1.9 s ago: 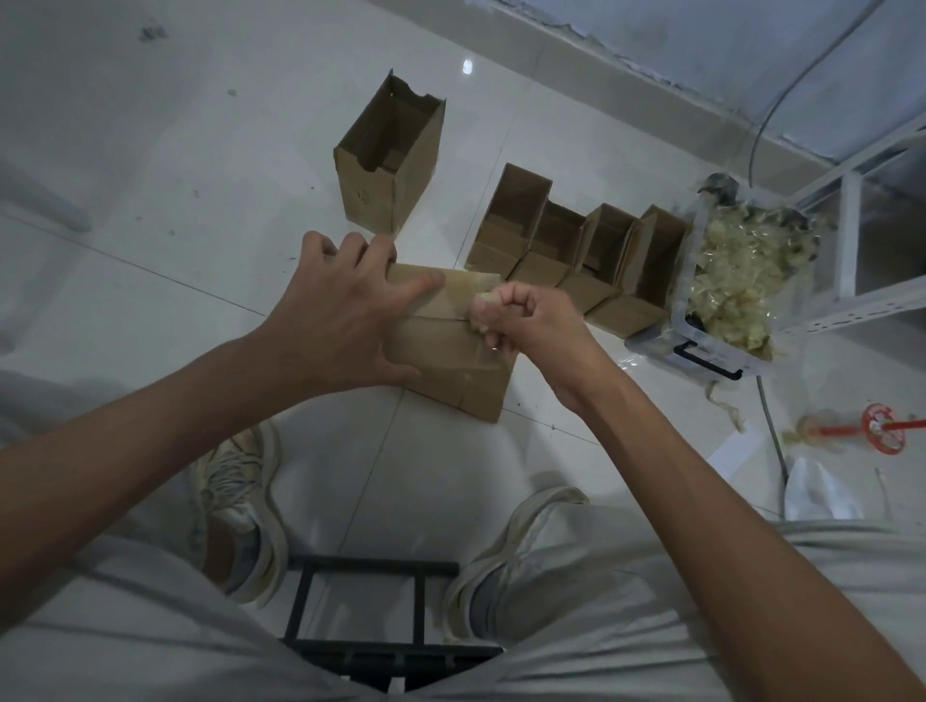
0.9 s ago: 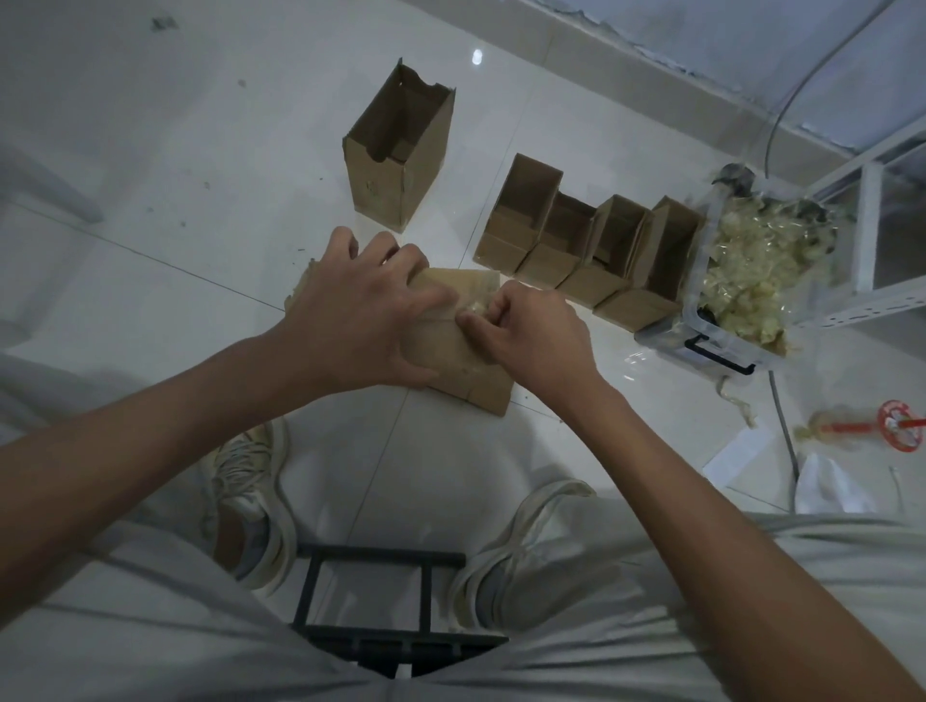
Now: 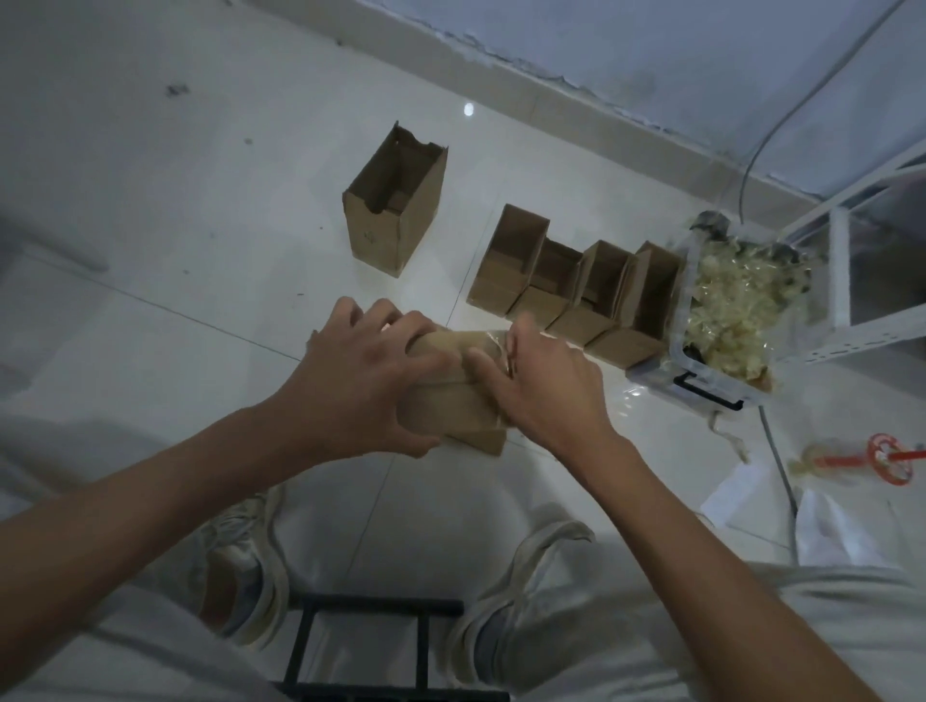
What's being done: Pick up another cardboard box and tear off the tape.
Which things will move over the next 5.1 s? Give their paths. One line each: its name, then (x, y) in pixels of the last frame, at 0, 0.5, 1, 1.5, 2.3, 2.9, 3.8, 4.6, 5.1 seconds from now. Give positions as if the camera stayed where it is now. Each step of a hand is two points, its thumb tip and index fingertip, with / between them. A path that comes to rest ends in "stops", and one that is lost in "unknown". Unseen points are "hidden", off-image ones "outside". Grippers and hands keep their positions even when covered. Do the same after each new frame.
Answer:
brown cardboard box with notched flaps: (428, 385) (437, 393) (423, 400) (425, 415) (398, 423) (394, 411) (340, 354) (401, 382) (413, 419)
crumpled strip of yellowish tape: (499, 344) hidden hidden hidden (475, 325) (480, 324) hidden (476, 346) (468, 335)
left hand: (439, 441)/(441, 363) (443, 458)/(446, 380) (476, 378)/(441, 316) (457, 351)/(436, 334) (482, 382)/(459, 289) (480, 364)/(460, 305) (450, 400)/(440, 337) (455, 376)/(418, 309) (436, 333)/(409, 305)
right hand: (480, 345)/(513, 361) (517, 355)/(509, 346) (515, 317)/(508, 327) (524, 316)/(514, 338) (483, 321)/(481, 333) (497, 322)/(485, 336) (453, 356)/(468, 363) (503, 321)/(486, 347) (519, 304)/(500, 325)

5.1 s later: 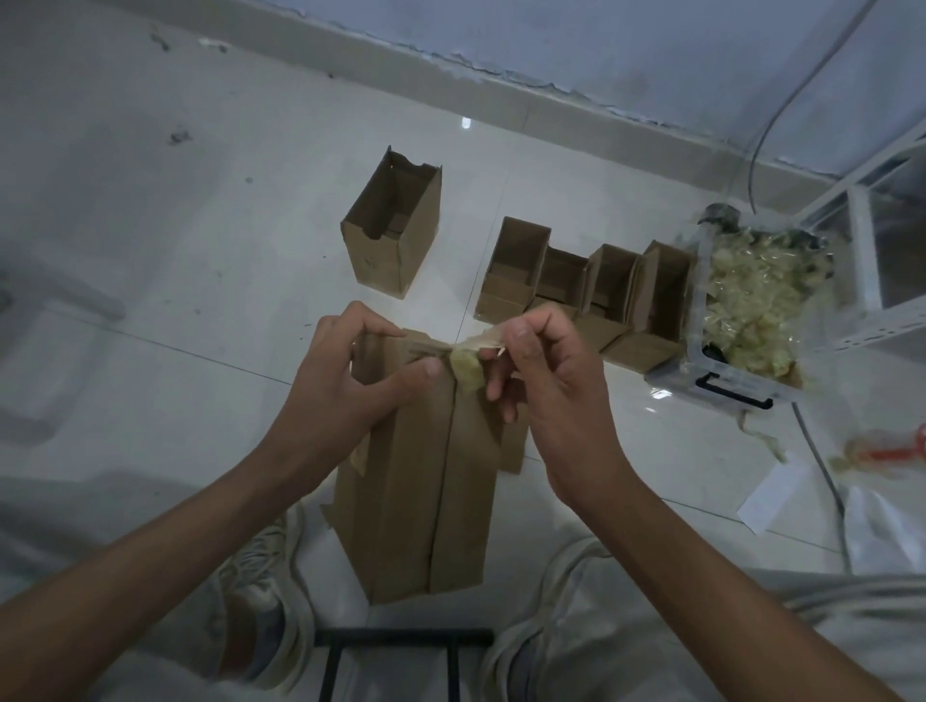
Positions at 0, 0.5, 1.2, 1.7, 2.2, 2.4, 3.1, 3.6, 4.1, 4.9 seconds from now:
brown cardboard box with notched flaps: (417, 456) (389, 417) (398, 422) (413, 363) (405, 365) (407, 366) (450, 411) (404, 408) (392, 447) (422, 442)
crumpled strip of yellowish tape: (467, 363) (460, 372) (498, 359) (541, 342) (518, 353) (528, 330) (488, 340) (476, 345) (482, 354) (497, 345)
left hand: (432, 366)/(406, 336) (452, 387)/(409, 331) (447, 393)/(413, 333) (448, 400)/(405, 323) (430, 378)/(388, 307) (432, 380)/(389, 309) (493, 392)/(472, 321) (464, 400)/(448, 344) (471, 397)/(462, 337) (455, 376)/(442, 322)
right hand: (517, 327)/(500, 350) (456, 372)/(452, 363) (506, 346)/(488, 339) (553, 321)/(541, 312) (546, 321)/(501, 306) (515, 330)/(522, 271) (505, 329)/(501, 329) (479, 336)/(474, 339) (479, 344)/(484, 361) (525, 335)/(499, 330)

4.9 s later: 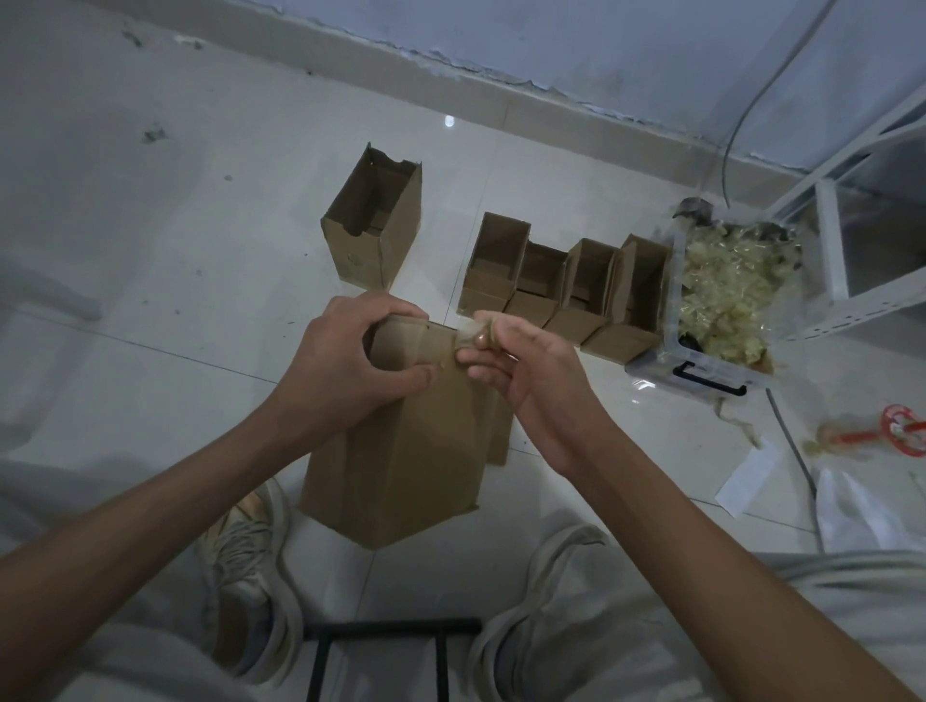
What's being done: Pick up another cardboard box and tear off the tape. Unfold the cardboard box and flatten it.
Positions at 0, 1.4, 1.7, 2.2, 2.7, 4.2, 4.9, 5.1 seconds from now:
brown cardboard box with notched flaps: (402, 431) (408, 418) (472, 384) (665, 318) (676, 291) (356, 311) (385, 329) (381, 311)
crumpled strip of yellowish tape: (475, 336) (450, 361) (547, 332) hidden hidden hidden hidden hidden
left hand: (434, 367)/(420, 314) (447, 361)/(423, 310) (549, 340)/(526, 282) (757, 318)/(746, 266) (752, 314)/(783, 235) (270, 278)/(295, 297) (330, 311)/(342, 311) (337, 310)/(291, 218)
right hand: (501, 325)/(476, 321) (445, 372)/(457, 352) (551, 327)/(537, 332) (845, 299)/(828, 281) (764, 271)/(759, 215) (368, 345)/(433, 300) (409, 343)/(466, 273) (417, 335)/(459, 263)

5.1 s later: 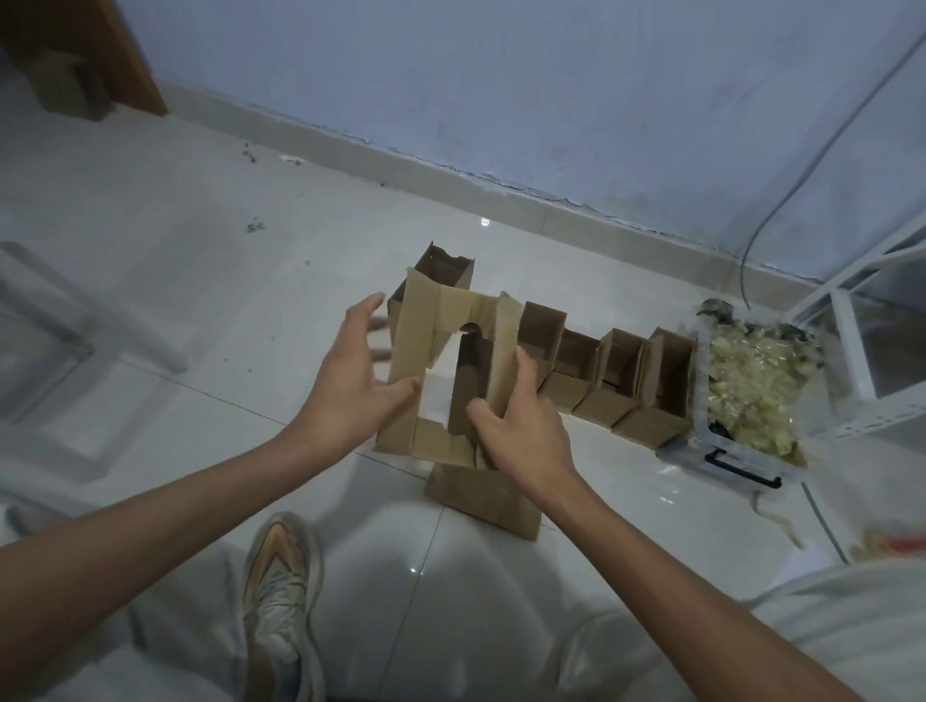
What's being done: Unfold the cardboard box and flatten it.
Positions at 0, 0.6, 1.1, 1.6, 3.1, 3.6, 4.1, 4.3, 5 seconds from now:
brown cardboard box with notched flaps: (451, 376) (439, 431) (438, 442) (445, 394) (494, 382) (463, 422) (500, 466) (501, 454) (501, 454)
left hand: (418, 372)/(392, 300) (417, 381)/(408, 383) (429, 376)/(418, 384) (393, 367)/(337, 322) (433, 374)/(438, 346) (409, 405)/(396, 378) (464, 447)/(443, 433) (465, 441)/(455, 424) (464, 442)/(433, 428)
right hand: (480, 398)/(517, 342) (502, 413)/(502, 329) (498, 394)/(516, 414) (527, 399)/(512, 428) (559, 396)/(556, 399) (537, 439)/(535, 450) (547, 478)/(563, 501) (545, 467)/(560, 489) (533, 473)/(572, 487)

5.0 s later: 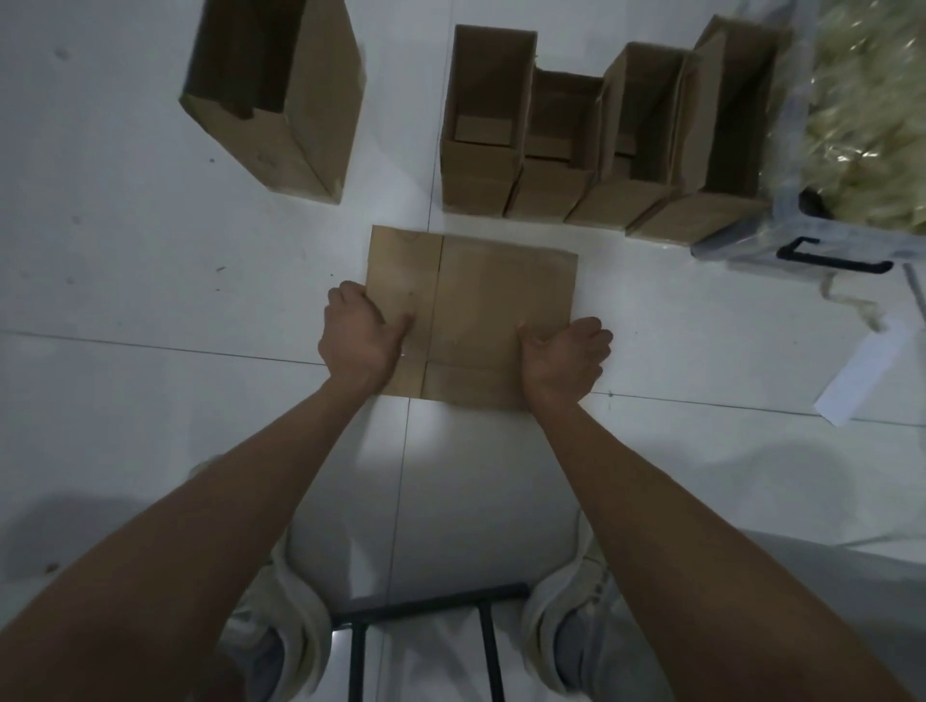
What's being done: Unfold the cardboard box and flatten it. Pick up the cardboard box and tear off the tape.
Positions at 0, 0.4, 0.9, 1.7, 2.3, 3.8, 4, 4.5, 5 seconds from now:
brown cardboard box with notched flaps: (467, 318) (469, 322) (470, 325) (462, 349) stops
small brown cardboard box: (556, 145) (556, 145) (556, 145) (578, 131) hidden hidden hidden hidden hidden
strip of clear tape: hidden hidden hidden hidden outside (81, 373) (159, 391) (50, 427) (186, 340)
left hand: (413, 311)/(364, 300) (443, 356)/(445, 295) (454, 353)/(448, 292) (468, 294)/(427, 204) (427, 223)/outside (71, 586)/outside (129, 558)/outside (142, 499)/outside (178, 471)/outside
right hand: (519, 327)/(575, 332) (488, 351)/(504, 315) (491, 356)/(503, 313) (607, 147)/(584, 127) outside outside/(137, 107) (43, 489)/(189, 229) outside/(139, 358) (227, 383)/(311, 374)

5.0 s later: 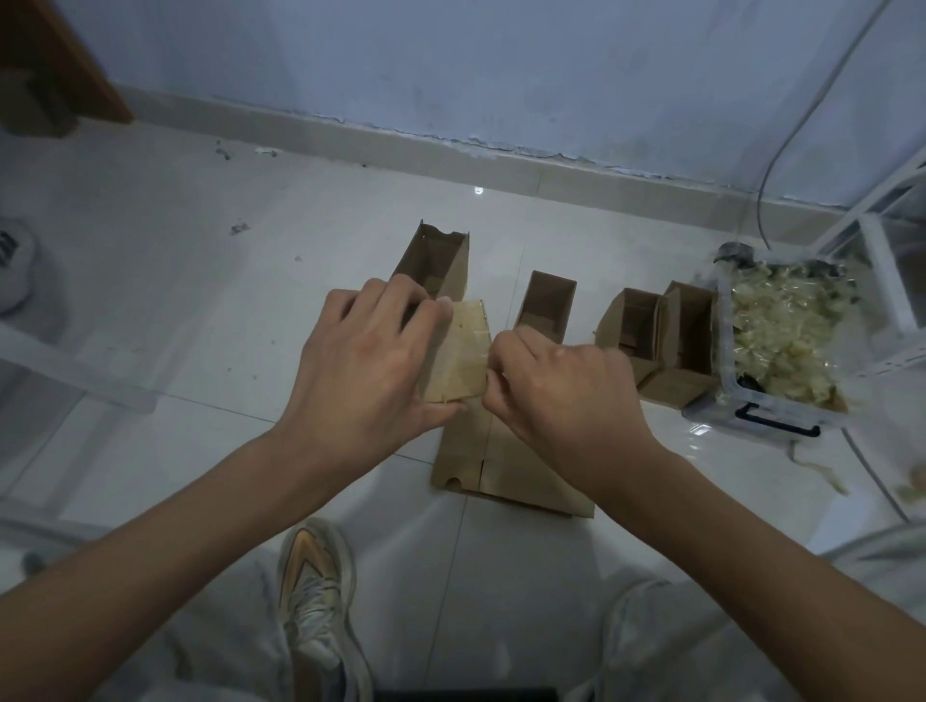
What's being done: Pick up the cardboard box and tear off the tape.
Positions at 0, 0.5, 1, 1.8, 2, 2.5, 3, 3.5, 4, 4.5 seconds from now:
small brown cardboard box: (441, 352) (455, 353) (455, 367) (469, 367) (466, 373) (467, 381) (473, 387) (479, 397) (478, 386) (447, 404)
strip of clear tape: (482, 355) (512, 364) (502, 368) (528, 368) (526, 382) (531, 394) (531, 401) (533, 413) (540, 392) (499, 354)
left hand: (458, 402)/(430, 311) (478, 408)/(435, 311) (466, 418)/(434, 323) (480, 417)/(458, 324) (467, 426)/(457, 324) (456, 439)/(463, 329) (465, 444)/(470, 334) (484, 454)/(477, 359) (504, 445)/(479, 342) (482, 405)/(469, 297)
right hand: (490, 369)/(514, 371) (524, 346)/(515, 373) (495, 342)/(505, 356) (507, 333)/(520, 308) (516, 342)/(518, 324) (532, 353)/(528, 328) (532, 369)/(527, 343) (525, 361)/(520, 364) (537, 335)/(530, 341) (525, 343)/(515, 349)

